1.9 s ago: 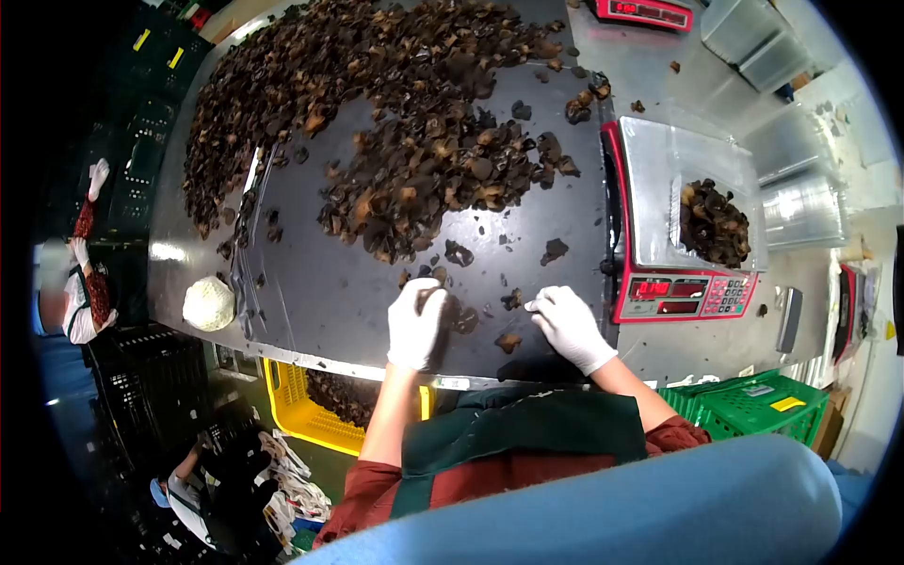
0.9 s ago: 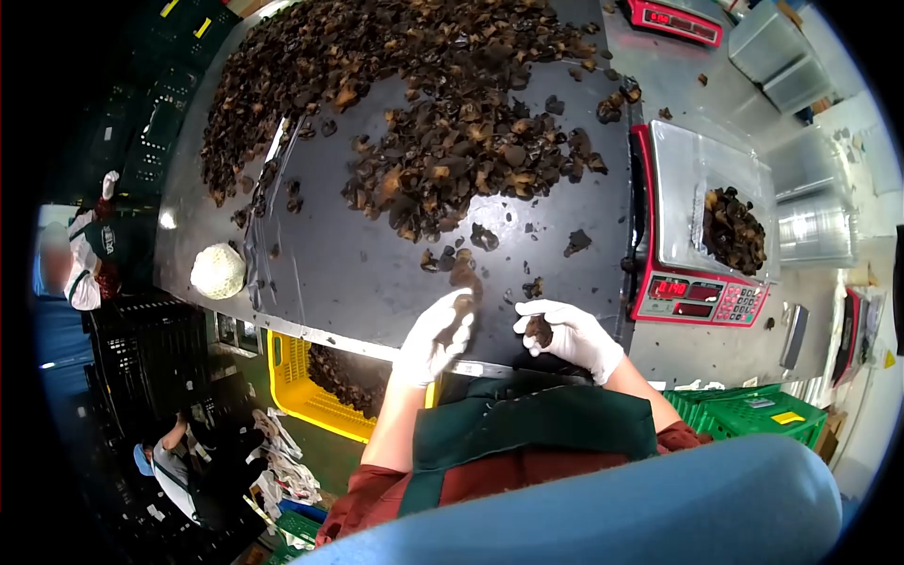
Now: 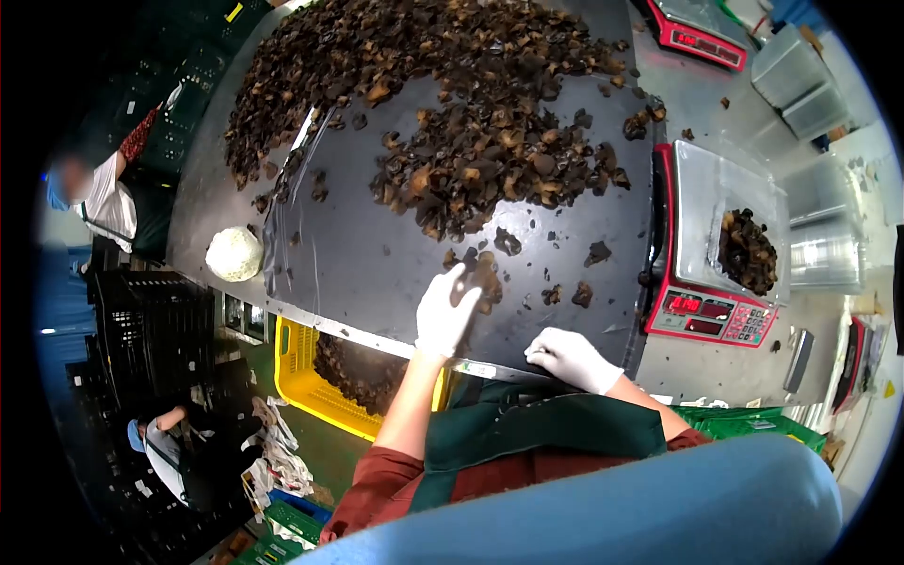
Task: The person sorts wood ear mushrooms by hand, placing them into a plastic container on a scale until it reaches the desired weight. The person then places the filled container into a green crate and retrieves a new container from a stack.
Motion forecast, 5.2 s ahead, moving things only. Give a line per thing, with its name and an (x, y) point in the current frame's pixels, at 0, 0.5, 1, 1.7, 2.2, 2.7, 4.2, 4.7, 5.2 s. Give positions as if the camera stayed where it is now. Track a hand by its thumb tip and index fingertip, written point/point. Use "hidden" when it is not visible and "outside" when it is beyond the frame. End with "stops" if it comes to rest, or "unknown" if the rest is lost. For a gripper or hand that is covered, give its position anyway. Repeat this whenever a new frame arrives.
clear plastic clamshell container: (747, 240) (747, 240) (747, 240) (747, 240) (743, 244) (735, 242) (675, 320) (724, 260) (722, 245)
small bunch of wood ear mushrooms: (569, 314) (569, 323) (556, 328) (753, 254) hidden hidden hidden hidden hidden
brown wood ear mushroom pieces: (480, 280) (528, 313) (541, 306) hidden hidden hidden hidden hidden hidden
left hand: (478, 292)/(463, 269) (530, 319)/(534, 304) (577, 357)/(558, 300) (601, 336)/(590, 281) (657, 287)/(664, 238) (698, 260)/(699, 250) (641, 344)/(644, 280) (693, 307)/(693, 217) (720, 293)/(717, 205)
right hand: (533, 359)/(532, 352) (577, 300)/(556, 299) (576, 298)/(551, 290) (735, 261)/(749, 224) (820, 247)/(816, 231) (806, 257)/(799, 236) (700, 388)/(711, 372) (736, 329)/(772, 290) (740, 295)/(749, 279)

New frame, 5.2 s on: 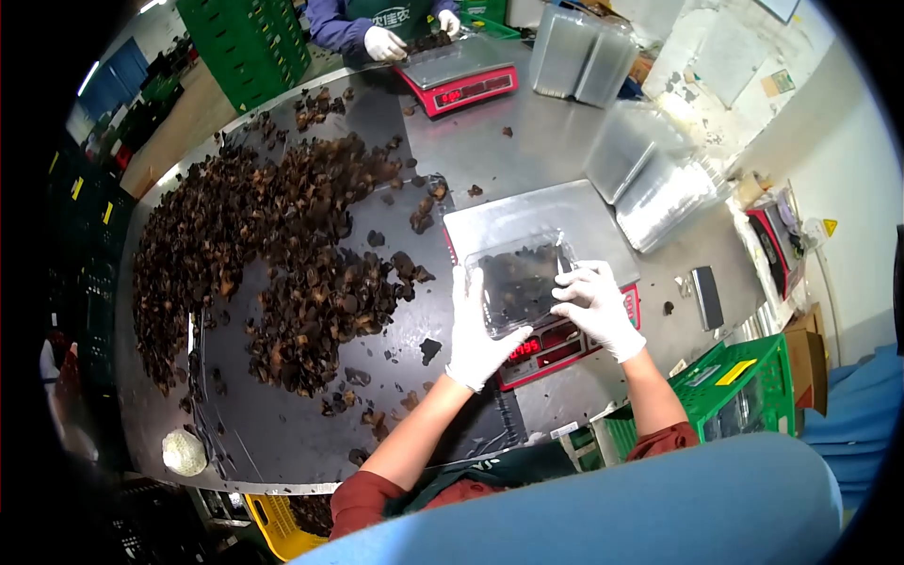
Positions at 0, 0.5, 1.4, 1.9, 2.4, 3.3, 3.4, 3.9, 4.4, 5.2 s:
clear plastic clamshell container: (521, 282) (526, 277) (529, 269) (529, 269) (529, 269) (529, 269) (529, 269) (529, 269) (529, 269) (542, 283)
wood ear mushroom piece: hidden hidden (530, 257) (396, 429) (274, 518) hidden hidden hidden hidden hidden
wood ear mushroom piece: hidden hidden hidden hidden hidden (403, 395) (426, 382) (418, 418) (511, 304) hidden
left hand: (527, 331)/(475, 265) (530, 317)/(465, 263) (482, 349)/(452, 314) (381, 415)/(396, 410) (261, 522)/(269, 497) (356, 416)/(350, 409) (356, 414)/(347, 402) (425, 426)/(421, 412) (364, 409)/(364, 406) (471, 311)/(485, 313)
right hand: (559, 315)/(559, 296) (553, 296)/(557, 291) (525, 256)/(539, 254) (404, 424)/(403, 412) (331, 369)/(325, 360) (408, 387)/(405, 388) (426, 376)/(420, 373) (432, 408)/(418, 410) (526, 311)/(517, 302) (593, 299)/(594, 282)

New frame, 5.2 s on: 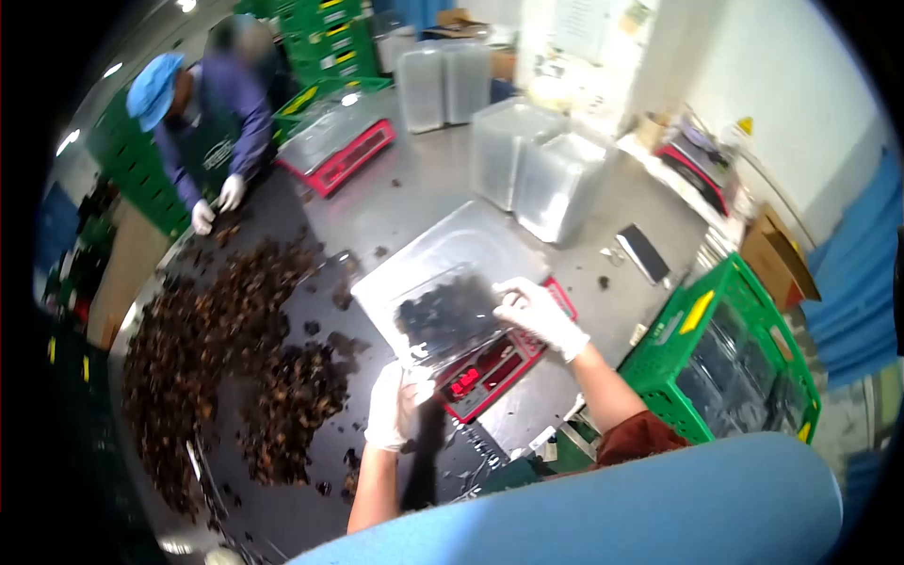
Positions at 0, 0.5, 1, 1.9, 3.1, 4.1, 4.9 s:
clear plastic clamshell container: (449, 316) (471, 346) (531, 432) (778, 377) hidden hidden hidden
clear plastic clamshell container: hidden hidden hidden hidden (558, 151) (500, 258) (500, 258)
wood ear mushroom scraps: (365, 468) (365, 468) (365, 468) (365, 468) (365, 468) (369, 443) hidden
left hand: (394, 366)/(410, 363) (435, 399)/(422, 385) (498, 416)/(504, 400) (554, 432)/(559, 413) (394, 494)/(388, 485) (360, 462)/(331, 443) outside
right hand: (498, 313)/(496, 295) (530, 362)/(531, 353) (611, 406)/(611, 377) (780, 379)/(801, 382) (549, 146)/(555, 142) (370, 458)/(355, 428) (323, 478)/(316, 476)

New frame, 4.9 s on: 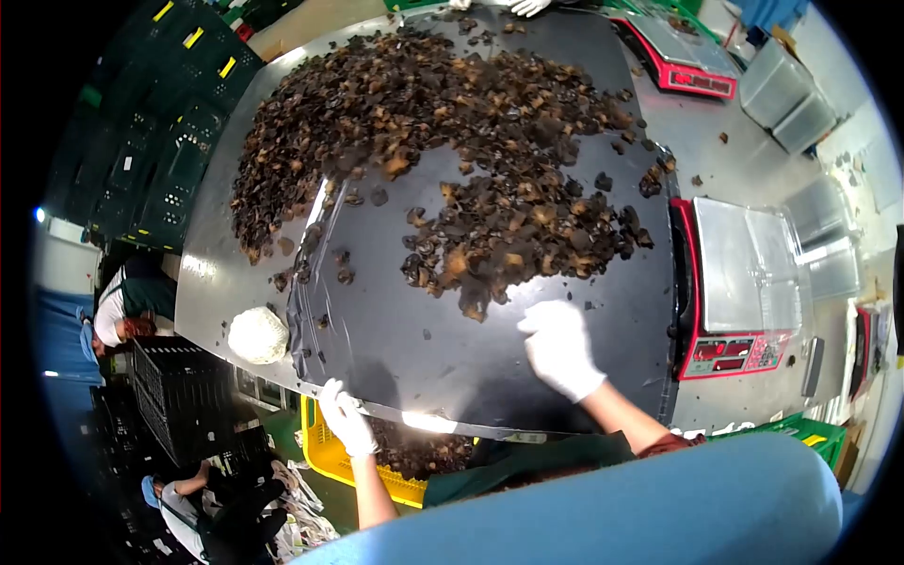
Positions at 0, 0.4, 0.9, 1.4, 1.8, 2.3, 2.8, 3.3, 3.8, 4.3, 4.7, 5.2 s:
wood ear mushroom piece: hidden hidden hidden hidden hidden hidden hidden (581, 378) (580, 395) (387, 424) hidden hidden
handful of wood ear mushrooms: hidden hidden (536, 309) (545, 343) (573, 368) (588, 411) (616, 372) (620, 381) (624, 367) (616, 362) (609, 359) (601, 354)
left hand: (343, 394)/(340, 384) (410, 276)/(394, 258) (519, 345)/(525, 318) (531, 377)/(535, 352) (514, 388)/(505, 363) (525, 401)/(528, 375) (580, 382)/(579, 362) (572, 383)/(579, 367) (566, 394)/(575, 384) (385, 433)/(375, 418) (495, 399)/(478, 376) (571, 347)/(555, 305)
right hand: (537, 340)/(530, 331) (470, 415)/(461, 412) (550, 324)/(546, 296) (558, 371)/(556, 344) (612, 390)/(613, 378) (592, 420)/(588, 399) (625, 386)/(628, 357) (630, 384)/(619, 388) (641, 370)/(626, 369) (555, 450)/(535, 429) (568, 354)/(570, 324) (601, 370)/(603, 354)

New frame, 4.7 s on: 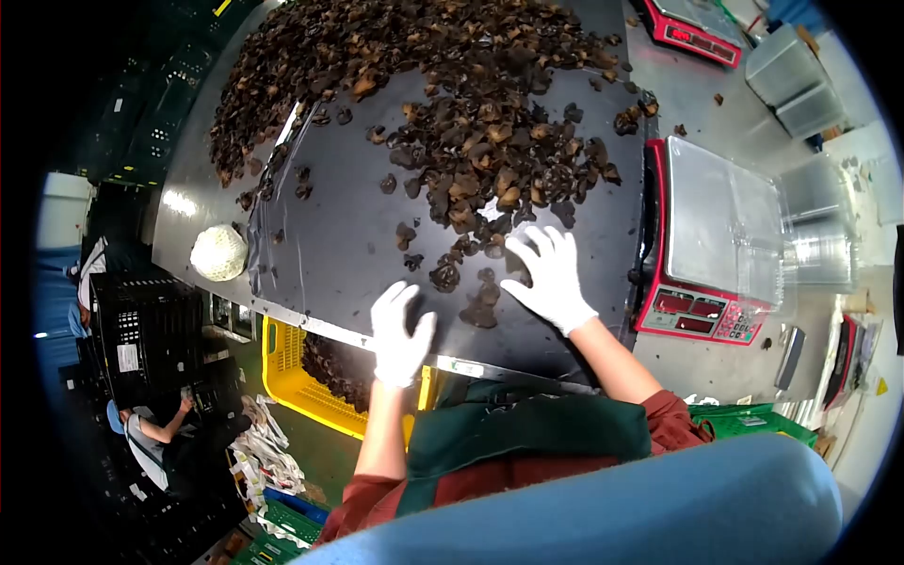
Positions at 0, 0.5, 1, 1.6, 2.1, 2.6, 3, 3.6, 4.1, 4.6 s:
handful of wood ear mushrooms: (555, 291) (548, 286) (571, 271) (551, 275) (531, 274) (739, 263) (772, 283) stops
left hand: (427, 319)/(410, 290) (515, 273)/(498, 223) (481, 258)/(478, 247) (457, 249)/(497, 246) (523, 275)/(510, 234) (463, 267)/(454, 240) (473, 319)/(465, 289) (500, 304)/(507, 286) (431, 261)/(428, 245) (428, 231)/(420, 222)
right hand: (512, 281)/(515, 247) (546, 303)/(549, 284) (575, 261)/(571, 243) (564, 262)/(551, 245) (526, 275)/(523, 248) (769, 243)/(754, 239) (773, 270)/(791, 254) (643, 266)/(644, 247) (494, 242)/(502, 205) (523, 347)/(506, 341)

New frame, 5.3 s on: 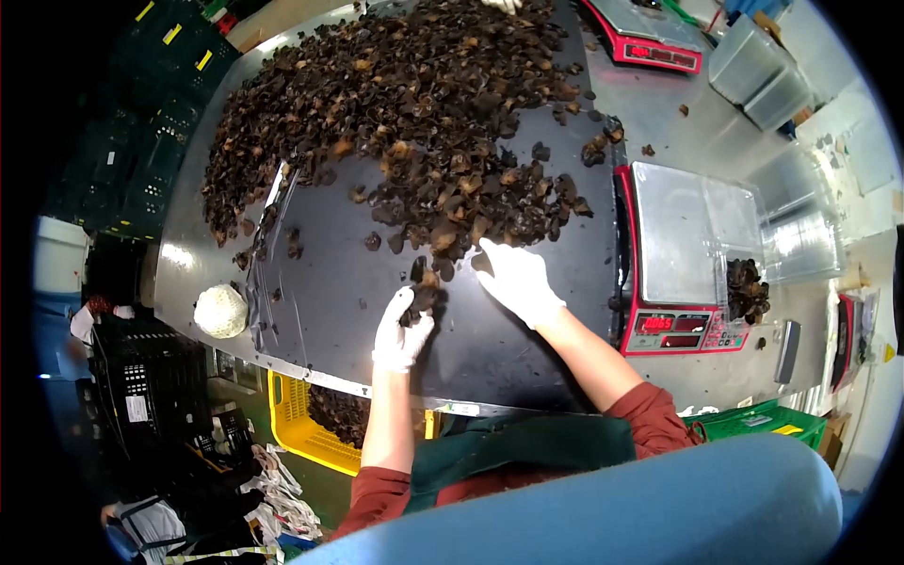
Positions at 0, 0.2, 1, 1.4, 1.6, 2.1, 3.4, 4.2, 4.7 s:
clear plastic clamshell container: (743, 268) (743, 268) (743, 268) (743, 268) (743, 268) (737, 254) (729, 251) stops
handful of wood ear mushrooms: (421, 301) (429, 316) (512, 328) (757, 280) (749, 284) (728, 257) hidden hidden hidden
dark wood ear mushroom pieces: hidden hidden hidden hidden hidden hidden (467, 290) (406, 309) (462, 312)
dark wood ear mushroom pieces: hidden hidden hidden hidden hidden hidden hidden (574, 332) (544, 290)
left hand: (409, 292)/(412, 287) (413, 311)/(417, 303) (527, 351)/(506, 311) (464, 323)/(446, 294) (465, 322)/(449, 296) (418, 298)/(403, 277) (472, 306)/(465, 296) (420, 310)/(403, 293) (475, 311)/(473, 297)
right hand: (485, 274)/(487, 252) (485, 272)/(485, 259) (509, 334)/(499, 325) (751, 287)/(756, 262) (750, 292)/(753, 266) (720, 273)/(748, 226) (552, 255)/(549, 235) (573, 336)/(564, 306) (552, 299)/(545, 296)

